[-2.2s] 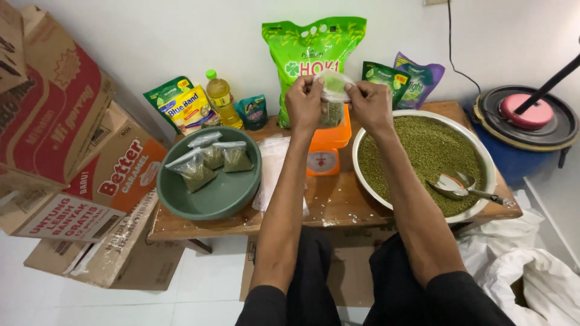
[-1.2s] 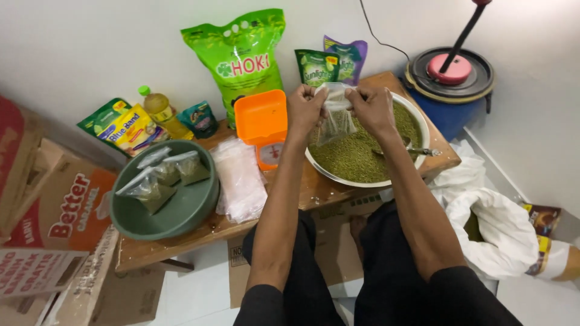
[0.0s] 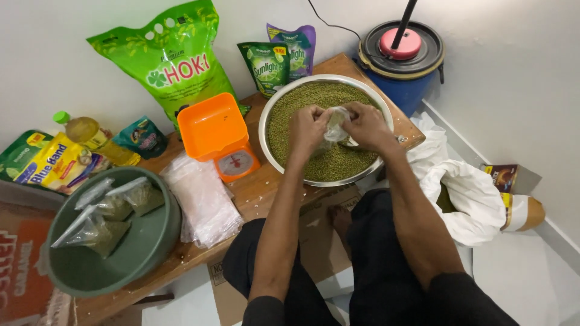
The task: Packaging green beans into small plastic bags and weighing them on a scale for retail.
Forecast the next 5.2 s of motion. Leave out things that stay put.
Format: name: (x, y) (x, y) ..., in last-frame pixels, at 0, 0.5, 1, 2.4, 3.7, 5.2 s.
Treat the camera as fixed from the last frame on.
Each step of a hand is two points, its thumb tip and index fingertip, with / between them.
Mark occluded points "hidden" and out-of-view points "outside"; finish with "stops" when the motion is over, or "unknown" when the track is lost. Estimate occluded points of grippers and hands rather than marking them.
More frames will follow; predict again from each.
small clear plastic bag of green beans: (336, 127) (331, 128) (332, 126) (328, 135) (331, 124) (308, 116)
metal scoop: (353, 142) (360, 139) (367, 130) (363, 121) (372, 139) (355, 134)
left hand: (333, 114)/(330, 121) (325, 114)/(324, 119) (322, 113)/(323, 117) (321, 111)/(321, 115) (321, 113)/(316, 105) (292, 99)/(290, 97)
right hand: (342, 124)/(339, 111) (371, 144)/(378, 140) (386, 136)/(387, 136) (390, 131)/(397, 128) (393, 141)/(397, 139) (324, 97)/(332, 112)

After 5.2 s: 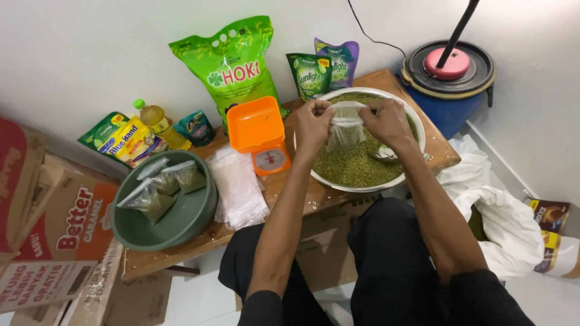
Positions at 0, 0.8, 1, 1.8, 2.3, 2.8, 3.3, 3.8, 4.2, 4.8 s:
small clear plastic bag of green beans: (345, 128) (296, 113) (273, 110) (251, 113) (251, 109) stops
left hand: (332, 110)/(330, 108) (267, 96)/(264, 94) (242, 94)/(240, 90) (226, 99)/(223, 96) (204, 136)/(209, 137) (213, 170)/(219, 172) (217, 161)/(223, 163) (211, 107)/(216, 110) (221, 89)/(217, 91) (218, 86)/(223, 90)
right hand: (363, 111)/(370, 126) (302, 94)/(314, 113) (277, 93)/(285, 108) (249, 98)/(263, 114) (280, 116)/(286, 135) (309, 140)/(309, 156) (301, 139)/(304, 154) (263, 97)/(265, 111) (244, 80)/(253, 103) (247, 83)/(247, 99)

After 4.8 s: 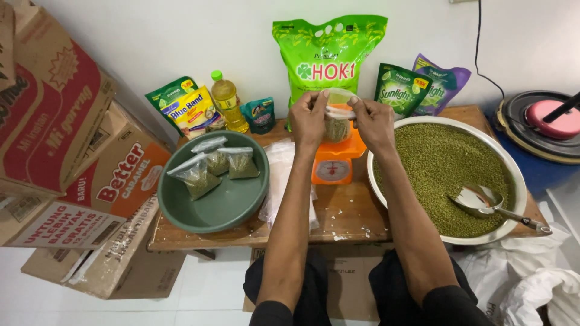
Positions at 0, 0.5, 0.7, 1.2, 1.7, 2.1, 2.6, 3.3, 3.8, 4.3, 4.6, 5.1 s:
small clear plastic bag of green beans: (338, 118) (354, 117) (369, 124) (417, 170) (437, 186) (446, 184) (446, 185) (446, 185) (447, 184) (446, 191) (446, 192) (456, 184)
metal scoop: (483, 203) (483, 203) (483, 203) (483, 203) (483, 203) (486, 211) (496, 212) (514, 194) (543, 200) (534, 201) (528, 193) (557, 210)
left hand: (325, 93)/(328, 97) (344, 92)/(346, 94) (364, 97)/(366, 101) (424, 152)/(415, 140) (467, 166)/(457, 175) (479, 165)/(470, 172) (477, 166)/(469, 172) (484, 167)/(471, 172) (476, 162)/(469, 164) (483, 165)/(476, 178) (479, 165)/(475, 171) (474, 164)/(472, 161)
right hand: (358, 97)/(349, 115) (380, 96)/(370, 110) (402, 101)/(391, 120) (460, 154)/(455, 177) (484, 185)/(473, 172) (512, 223)/(522, 222) (535, 229)/(537, 227) (554, 225)/(549, 219) outside outside outside outside

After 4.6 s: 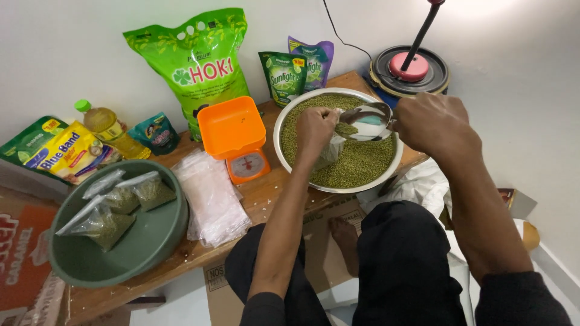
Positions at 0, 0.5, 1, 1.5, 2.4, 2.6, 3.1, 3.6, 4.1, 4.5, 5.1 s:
small clear plastic bag of green beans: (332, 145) (337, 136) (334, 137) (329, 139) (312, 126) (299, 122) (238, 114) (215, 116) stops
metal scoop: (369, 122) (388, 127) (371, 152) (360, 147) stops
left hand: (334, 113)/(335, 119) (332, 114)/(331, 112) (335, 114)/(335, 114) (339, 135)/(322, 118) (300, 108)/(298, 110) (284, 102)/(284, 105) (206, 96)/(210, 97) (184, 105)/(187, 104) (187, 101)/(188, 105) (166, 120)/(173, 126) (188, 176)/(196, 180)
right hand: (392, 125)/(413, 136) (416, 131)/(428, 143) (389, 152)/(390, 154) (343, 127)/(349, 125) (328, 108)/(335, 120) (317, 102)/(328, 117) (246, 89)/(260, 104) (224, 97)/(233, 107) (206, 98)/(229, 110) (233, 104)/(241, 111) (271, 149)/(270, 149)

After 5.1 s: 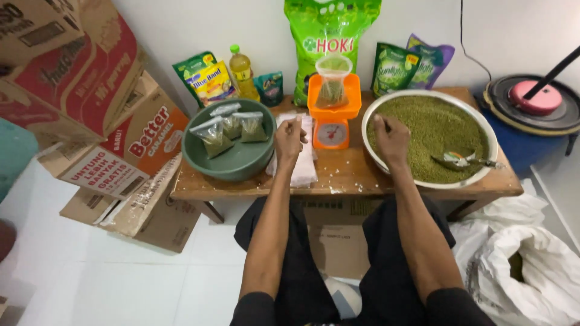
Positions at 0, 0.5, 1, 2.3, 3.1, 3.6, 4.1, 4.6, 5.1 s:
small clear plastic bag of green beans: (333, 82) (333, 82) (333, 82) (333, 76) (371, 81) (412, 107) (424, 136) (434, 137) (438, 136)
left hand: (298, 118)/(301, 125) (302, 111)/(305, 114) (311, 66)/(309, 71) (323, 50)/(327, 56) (365, 50)/(369, 54) (412, 73)/(413, 84) (433, 111)/(418, 122) (444, 112)/(444, 122) (449, 110)/(449, 117)
right hand: (376, 118)/(374, 120) (373, 113)/(370, 116) (356, 71)/(353, 77) (349, 51)/(344, 67) (399, 53)/(390, 64) (445, 82)/(435, 93) (456, 116)/(451, 121) (477, 164)/(487, 170) (485, 175)/(488, 177)

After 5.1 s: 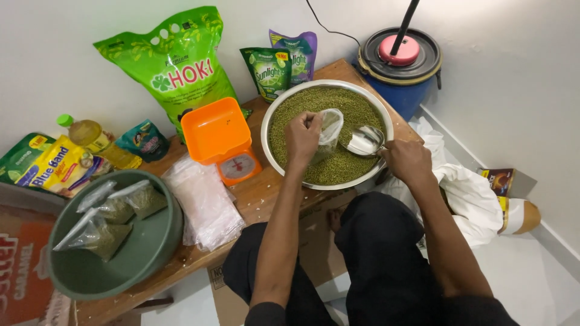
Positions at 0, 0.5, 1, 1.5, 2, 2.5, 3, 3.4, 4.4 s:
small clear plastic bag of green beans: (328, 134) (327, 134) (327, 134) (322, 147) (320, 143) (325, 132) (325, 133) (318, 139) (278, 119)
metal scoop: (368, 142) (371, 135) (385, 128) (347, 131) (336, 129) (365, 144) (361, 146) (348, 154) (348, 154)
left hand: (321, 116)/(326, 122) (318, 113)/(321, 118) (317, 116)/(318, 119) (317, 118)/(318, 122) (315, 120)/(315, 122) (323, 120)/(317, 118) (322, 131)/(315, 122) (307, 128)/(307, 128) (255, 95)/(259, 98)
right hand: (383, 154)/(386, 153) (389, 152)/(392, 149) (413, 147)/(418, 143) (373, 139)/(386, 142) (369, 133)/(383, 139) (386, 151)/(395, 144) (365, 154)/(381, 152) (327, 118)/(332, 125) (286, 92)/(296, 103)

